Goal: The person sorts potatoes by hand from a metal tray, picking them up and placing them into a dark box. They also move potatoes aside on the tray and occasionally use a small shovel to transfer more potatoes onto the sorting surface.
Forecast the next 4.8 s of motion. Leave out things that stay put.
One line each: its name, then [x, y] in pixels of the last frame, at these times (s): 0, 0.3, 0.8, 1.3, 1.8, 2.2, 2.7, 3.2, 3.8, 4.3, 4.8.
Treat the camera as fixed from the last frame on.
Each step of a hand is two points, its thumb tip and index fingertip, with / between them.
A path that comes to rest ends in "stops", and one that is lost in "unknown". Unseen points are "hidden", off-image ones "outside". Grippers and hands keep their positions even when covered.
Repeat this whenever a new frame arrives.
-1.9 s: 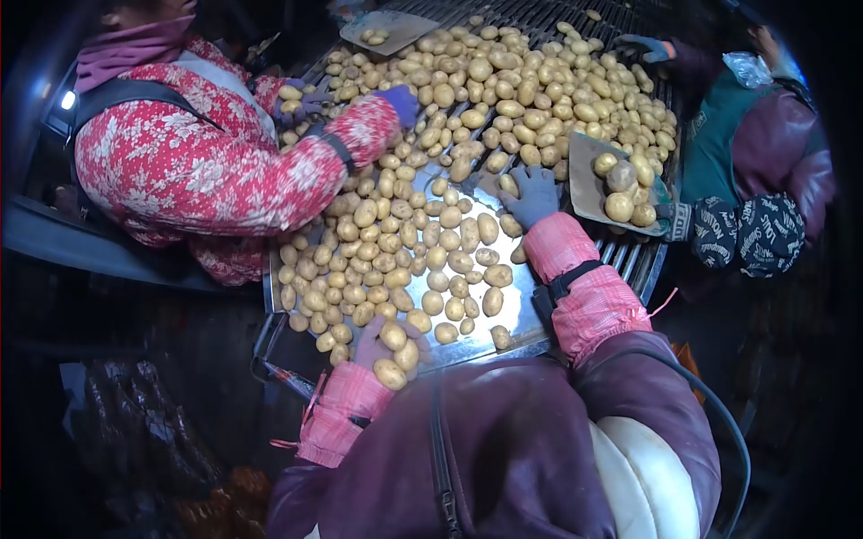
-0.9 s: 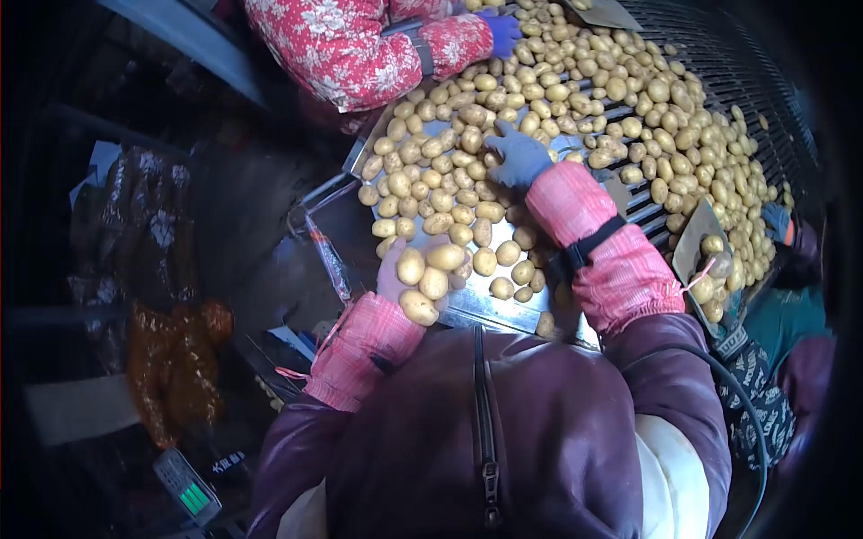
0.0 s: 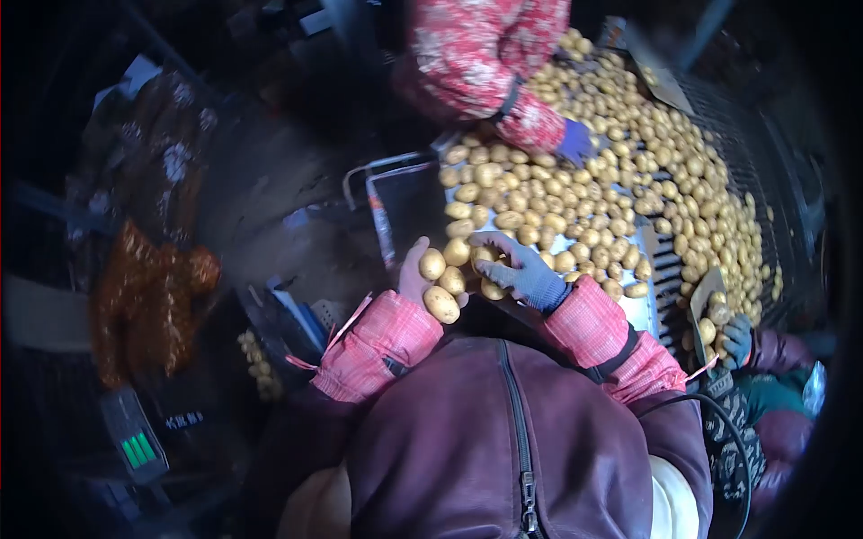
handful of yellow potatoes: [450, 276] [335, 323] [240, 373] hidden hidden hidden hidden hidden hidden hidden hidden
left hand: [427, 238]/[452, 254] [305, 296]/[335, 299] [217, 381]/[232, 364] [306, 260]/[301, 251] [479, 228]/[486, 203] [456, 248]/[448, 239] [531, 300]/[524, 296] [513, 238]/[518, 211] [495, 183]/[501, 168] [545, 269]/[559, 268] [501, 240]/[518, 226]
right hand: [478, 266]/[471, 242] [341, 315]/[335, 294] [259, 354]/[240, 332] [446, 325]/[438, 303] [536, 299]/[526, 296] [585, 304]/[598, 272] [577, 281]/[587, 250] [590, 297]/[600, 277] [595, 308]/[606, 293] [596, 307]/[605, 295] [615, 256]/[626, 240]

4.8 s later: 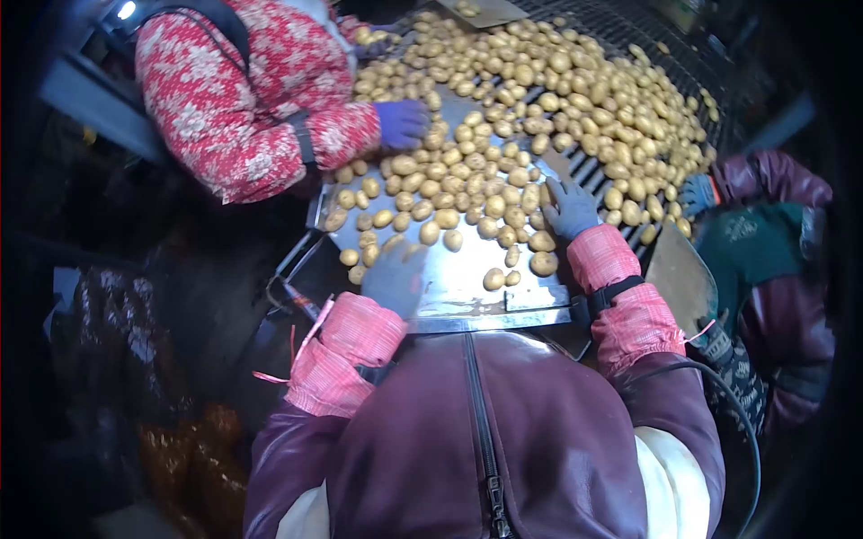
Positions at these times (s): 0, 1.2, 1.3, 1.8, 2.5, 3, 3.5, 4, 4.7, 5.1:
handful of yellow potatoes: hidden [442, 293] [442, 299] [446, 297] [453, 293] [446, 293] [442, 291] [435, 293] [402, 312] [321, 396]
pair of yellow potatoes: hidden hidden hidden hidden hidden hidden hidden hidden [445, 245] [305, 376]
left hand: [416, 276]/[423, 253] [440, 260]/[466, 278] [438, 262]/[470, 266] [443, 261]/[471, 276] [448, 260]/[479, 265] [443, 262]/[467, 268] [435, 260]/[462, 263] [418, 260]/[451, 265] [372, 287]/[410, 274] [297, 391]/[314, 377]
right hand: [548, 205]/[548, 181] [521, 275]/[528, 252] [504, 274]/[508, 246] [592, 246]/[594, 229] [552, 145]/[565, 123] [553, 164]/[552, 133] [538, 149]/[536, 138] [520, 148]/[510, 124] [442, 203]/[420, 231] [297, 380]/[290, 362]

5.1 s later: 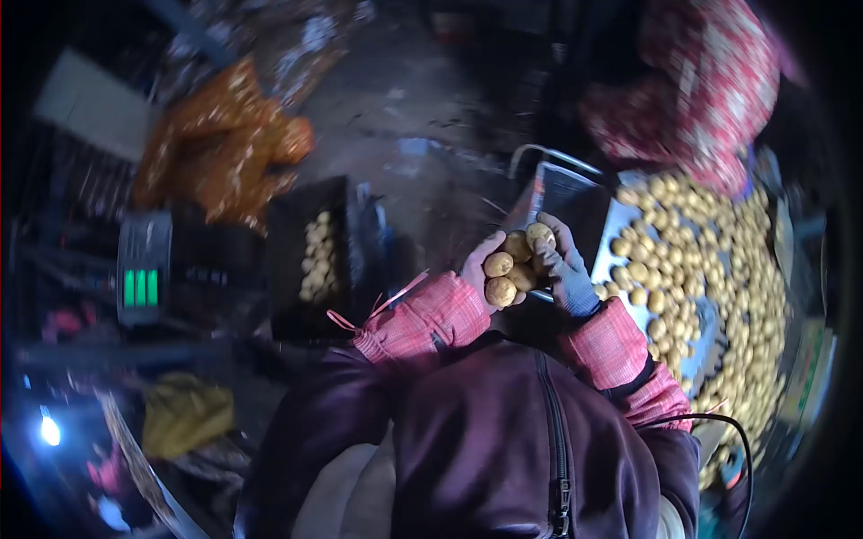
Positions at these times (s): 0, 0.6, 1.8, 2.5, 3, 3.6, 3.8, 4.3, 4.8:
handful of yellow potatoes: [514, 265] [318, 258] hidden hidden hidden hidden hidden hidden hidden
left hand: [496, 232]/[520, 246] [287, 255]/[310, 240] [610, 336]/[607, 327] [609, 333]/[604, 323] [616, 334]/[611, 327] [636, 304]/[642, 293] [650, 320]/[645, 319] [653, 273]/[650, 301] [652, 279]/[647, 298]
right hand: [542, 240]/[537, 218] [399, 260]/[384, 227] [655, 370]/[677, 353] [682, 376]/[702, 375] [689, 377]/[703, 379] [661, 374]/[676, 366] [663, 369]/[678, 363] [643, 373]/[670, 356] [659, 333]/[676, 319]

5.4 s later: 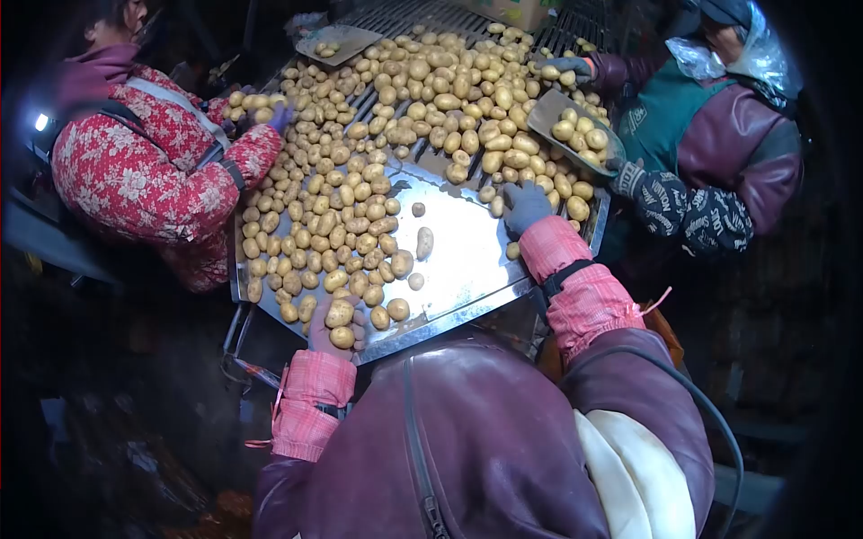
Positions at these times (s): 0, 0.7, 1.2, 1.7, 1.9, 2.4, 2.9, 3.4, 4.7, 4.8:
handful of yellow potatoes: [340, 325] [354, 326] [359, 328] [363, 321] stops
left hand: [320, 296]/[353, 301] [318, 299]/[360, 289] [334, 294]/[365, 294] [340, 288]/[379, 277] [342, 287]/[381, 276] [347, 281]/[385, 273] [339, 279]/[377, 270] [341, 288]/[379, 278] [360, 285]/[388, 287] [357, 281]/[379, 285]
right hand: [503, 210]/[507, 190] [481, 185]/[477, 167] [460, 199]/[452, 184] [557, 202]/[569, 190] [565, 213]/[573, 200] [496, 213]/[488, 197] [482, 142]/[480, 127] [467, 190]/[471, 166] [477, 245]/[464, 228] [470, 244]/[461, 228]

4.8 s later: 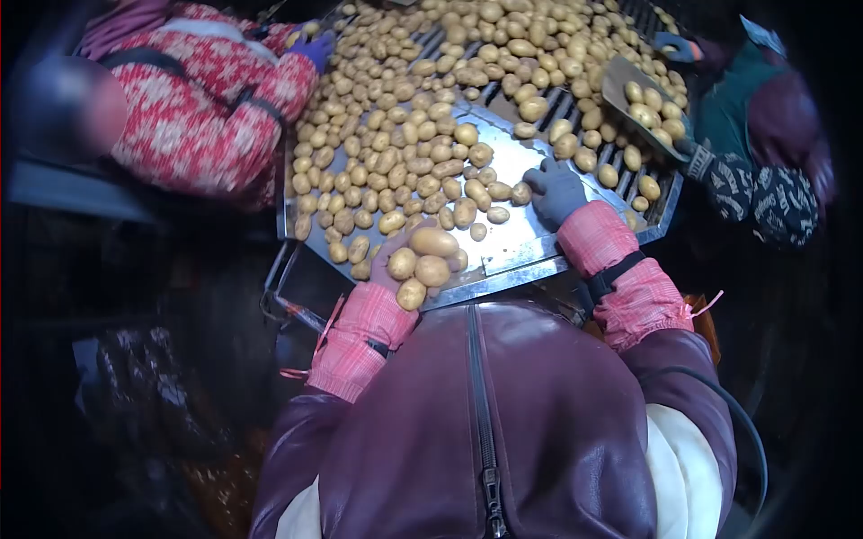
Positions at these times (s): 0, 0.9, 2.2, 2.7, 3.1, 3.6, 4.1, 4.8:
long yellow potato: hidden hidden hidden hidden hidden [564, 178] [655, 316] [689, 349]
left hand: [418, 230]/[440, 234] [412, 240]/[441, 237] [418, 220]/[458, 223] [409, 209]/[452, 202] [370, 228]/[411, 215] [379, 225]/[414, 215] [414, 221]/[442, 217] [407, 225]/[431, 221]
right hand: [535, 195]/[528, 177] [448, 258]/[425, 230] [625, 214]/[634, 193] [473, 152]/[469, 123] [524, 117]/[529, 107] [567, 159]/[546, 162] [666, 301]/[648, 294] [701, 345]/[693, 347]

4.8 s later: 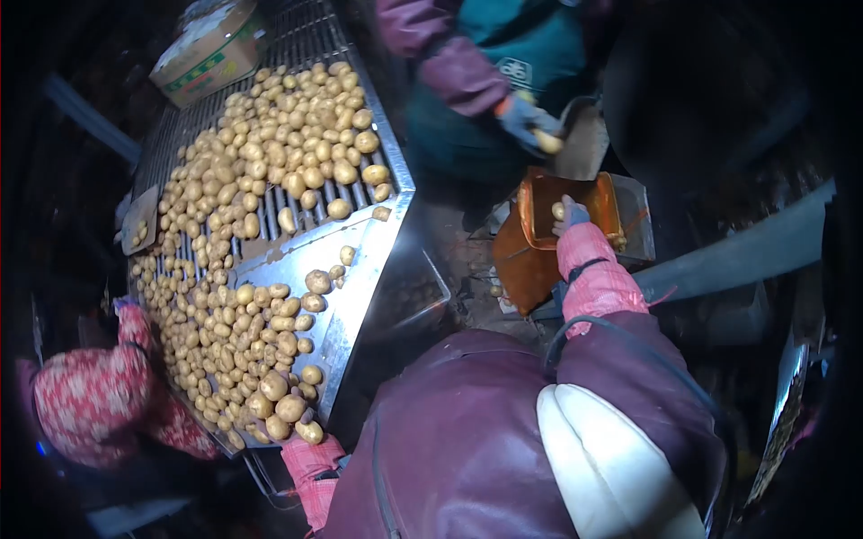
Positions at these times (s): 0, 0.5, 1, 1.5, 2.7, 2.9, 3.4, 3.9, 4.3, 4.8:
handful of yellow potatoes: [283, 408] [277, 430] outside outside hidden hidden hidden hidden hidden hidden
left hand: [252, 395]/[263, 378] [243, 431]/[254, 405] outside outside [320, 400]/[314, 405] [317, 395]/[318, 408] [317, 397]/[317, 413] [319, 400]/[315, 408] [316, 399]/[316, 414] [291, 365]/[268, 350]
right hand: [563, 196]/[562, 205] [375, 271]/[369, 263] [313, 330]/[316, 327] [308, 327]/[312, 321] [328, 306]/[305, 282] [331, 310]/[300, 277] [296, 337]/[262, 304] [291, 190]/[296, 161] [292, 224]/[275, 198] [297, 260]/[270, 239]

